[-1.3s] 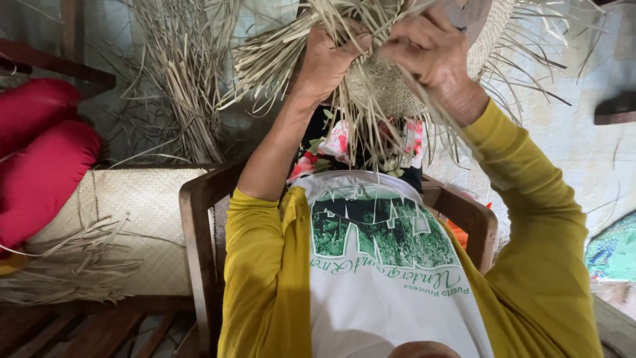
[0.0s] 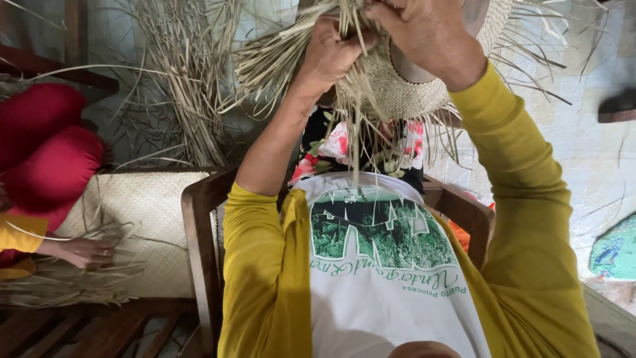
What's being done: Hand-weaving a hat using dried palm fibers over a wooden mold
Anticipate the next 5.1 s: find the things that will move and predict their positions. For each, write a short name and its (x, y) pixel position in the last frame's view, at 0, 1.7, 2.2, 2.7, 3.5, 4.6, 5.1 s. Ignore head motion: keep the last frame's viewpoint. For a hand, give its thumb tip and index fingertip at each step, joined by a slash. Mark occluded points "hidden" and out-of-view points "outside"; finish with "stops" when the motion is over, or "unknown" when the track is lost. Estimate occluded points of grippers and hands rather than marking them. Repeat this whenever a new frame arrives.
partly woven palm hat on wooden mold: (417, 55) (418, 60) (413, 57) (419, 54) (433, 47) (424, 45) (425, 50)
left hand: (376, 39)/(375, 39) (378, 33)/(373, 34) (386, 31)/(382, 16) (384, 29)/(384, 22) (391, 32)/(387, 26) (347, 6)/(322, 31) (349, 66)/(340, 89)

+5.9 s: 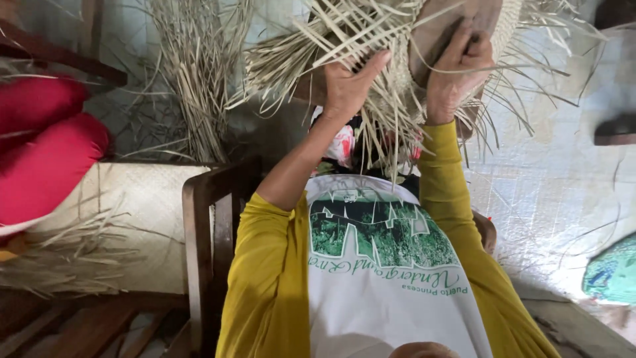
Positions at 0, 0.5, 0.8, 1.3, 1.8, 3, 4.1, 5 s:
partly woven palm hat on wooden mold: (432, 45) (449, 48) (443, 57) (439, 60) (452, 62) (436, 61) stops
single dried palm strip: hidden hidden hidden hidden hidden (305, 87) (349, 137) (368, 103)
left hand: (388, 69)/(365, 90) (392, 95)/(401, 80) (380, 85)/(394, 68) (337, 80)/(340, 73) (290, 96)/(279, 101) (292, 115)/(298, 113) (309, 127)/(319, 123) (304, 80)/(310, 88)
right hand: (467, 23)/(459, 57) (482, 39)/(470, 59) (467, 54)/(476, 75) (383, 104)/(375, 101) (386, 110)/(377, 109) (308, 115)/(294, 110) (391, 165)/(384, 160) (515, 155)/(525, 147)

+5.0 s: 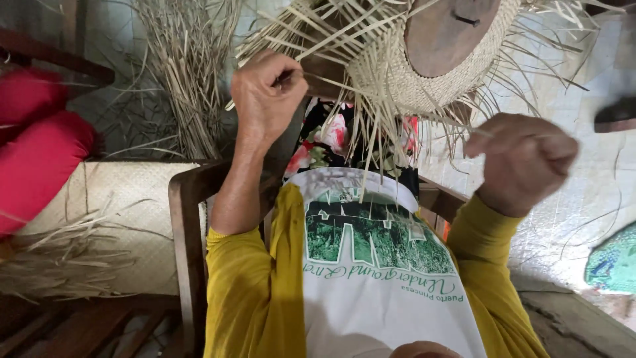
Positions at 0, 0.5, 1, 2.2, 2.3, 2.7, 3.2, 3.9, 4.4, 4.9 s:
single dried palm strip: (363, 94) (327, 79) (347, 98) hidden hidden hidden hidden hidden hidden hidden
left hand: (293, 71)/(300, 79) (299, 88)/(303, 92) (341, 107)/(344, 100) (140, 91)/(122, 65) (266, 78)/(282, 81) (331, 115)/(337, 103) (237, 88)/(239, 84) (297, 88)/(315, 65) (333, 68)/(347, 38) (260, 85)/(264, 75)
right hand: (527, 148)/(540, 139) (629, 48)/(592, 32) (351, 98)/(354, 91) (451, 115)/(434, 123) (376, 185)/(372, 196) (331, 183)/(310, 179) (320, 194)/(316, 190) (321, 165)/(314, 166) (320, 177)/(321, 177) (319, 164)/(315, 160)

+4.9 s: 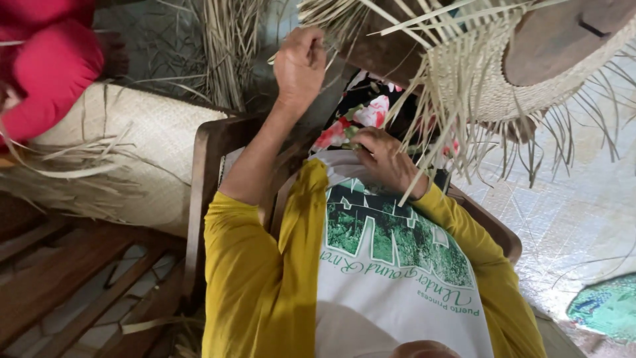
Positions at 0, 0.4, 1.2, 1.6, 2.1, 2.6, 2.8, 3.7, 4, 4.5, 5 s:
small bundle of dried palm strips: (333, 12) (333, 12) (333, 12) (361, 28) (360, 25) (357, 24) (356, 23) (352, 24) stops
left hand: (315, 46)/(322, 35) (328, 36)/(326, 34) (334, 32)/outside (348, 30)/outside (341, 24)/(339, 5) (339, 22)/(336, 16) (338, 21)/(331, 22) (328, 13)/(331, 15) (328, 15)/(331, 15) (329, 14)/(332, 13) (324, 15)/(325, 14)
right hand: (356, 150)/(354, 144) (354, 153)/(350, 149) (359, 117)/(351, 113) (363, 108)/(357, 104) (371, 89)/(373, 73) (354, 71)/(367, 70) (353, 65)/(363, 61) (374, 65)/(379, 64) (370, 70)/(375, 68) (362, 52)/(377, 43) (368, 55)/(376, 57)

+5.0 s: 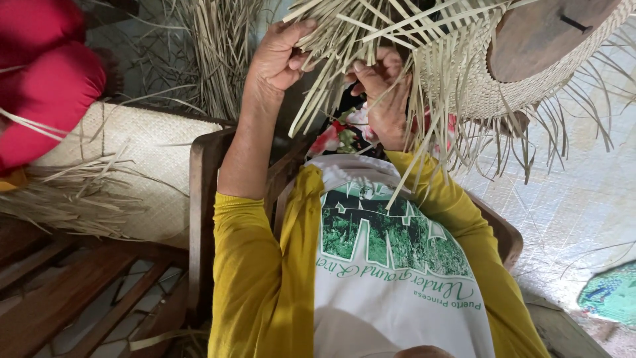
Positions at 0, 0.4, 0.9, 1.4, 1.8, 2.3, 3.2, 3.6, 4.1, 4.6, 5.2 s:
small bundle of dried palm strips: (336, 32) (337, 31) (347, 30) (356, 30) (356, 32) (354, 33) (383, 86) stops
single dried palm strip: hidden hidden hidden hidden (343, 79) (342, 88) (362, 183) (425, 168) (479, 135) (444, 130) (395, 122)
left hand: (312, 25)/(314, 24) (319, 29)/(309, 34) (325, 33)/(308, 13) (333, 38)/(309, 12) (336, 37)/(334, 33) (334, 36)/(320, 38) (353, 193)/(386, 178) (359, 130)/(358, 139) (314, 66)/(317, 78) (274, 55)/(279, 69) (381, 90)/(372, 103)
right hand: (358, 62)/(367, 63) (354, 83)/(366, 79) (356, 87)/(346, 83) (327, 105)/(338, 77) (323, 108)/(321, 93) (335, 110)/(327, 110) (356, 211)/(345, 208) (524, 225)/(507, 220) unknown

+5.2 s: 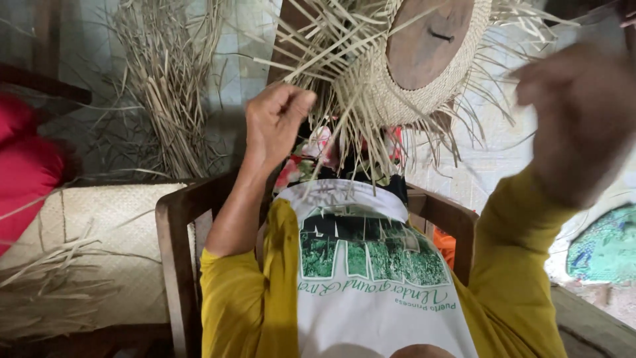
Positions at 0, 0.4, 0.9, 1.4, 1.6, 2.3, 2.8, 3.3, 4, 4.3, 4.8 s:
partly woven palm hat on wooden mold: (417, 55) (417, 48) (422, 47) (420, 48) (420, 48) (421, 49) (420, 41) (422, 37) (421, 39) (419, 44) (421, 50)
single dried palm strip: (333, 124) (335, 90) (331, 77) (331, 78) (329, 75) (340, 81) hidden hidden hidden hidden hidden
left hand: (313, 99)/(311, 113) (333, 96)/(326, 86) (312, 81)/(306, 83) (313, 78)/(311, 78) (298, 68)/(302, 70) (332, 71)/(333, 79) (334, 77)/(334, 82) (335, 78)/(332, 77) (334, 84)/(337, 80) (332, 77)/(334, 82) (336, 79)/(337, 75)
right hand: (534, 64)/(521, 85) (340, 91)/(339, 97) (351, 77)/(351, 93) (348, 78)/(350, 91) (348, 75)/(351, 88) (344, 76)/(355, 87) (362, 53)/(385, 53) (389, 72)/(408, 56) (327, 88)/(322, 77) (332, 76)/(334, 70) (329, 68)/(340, 78)

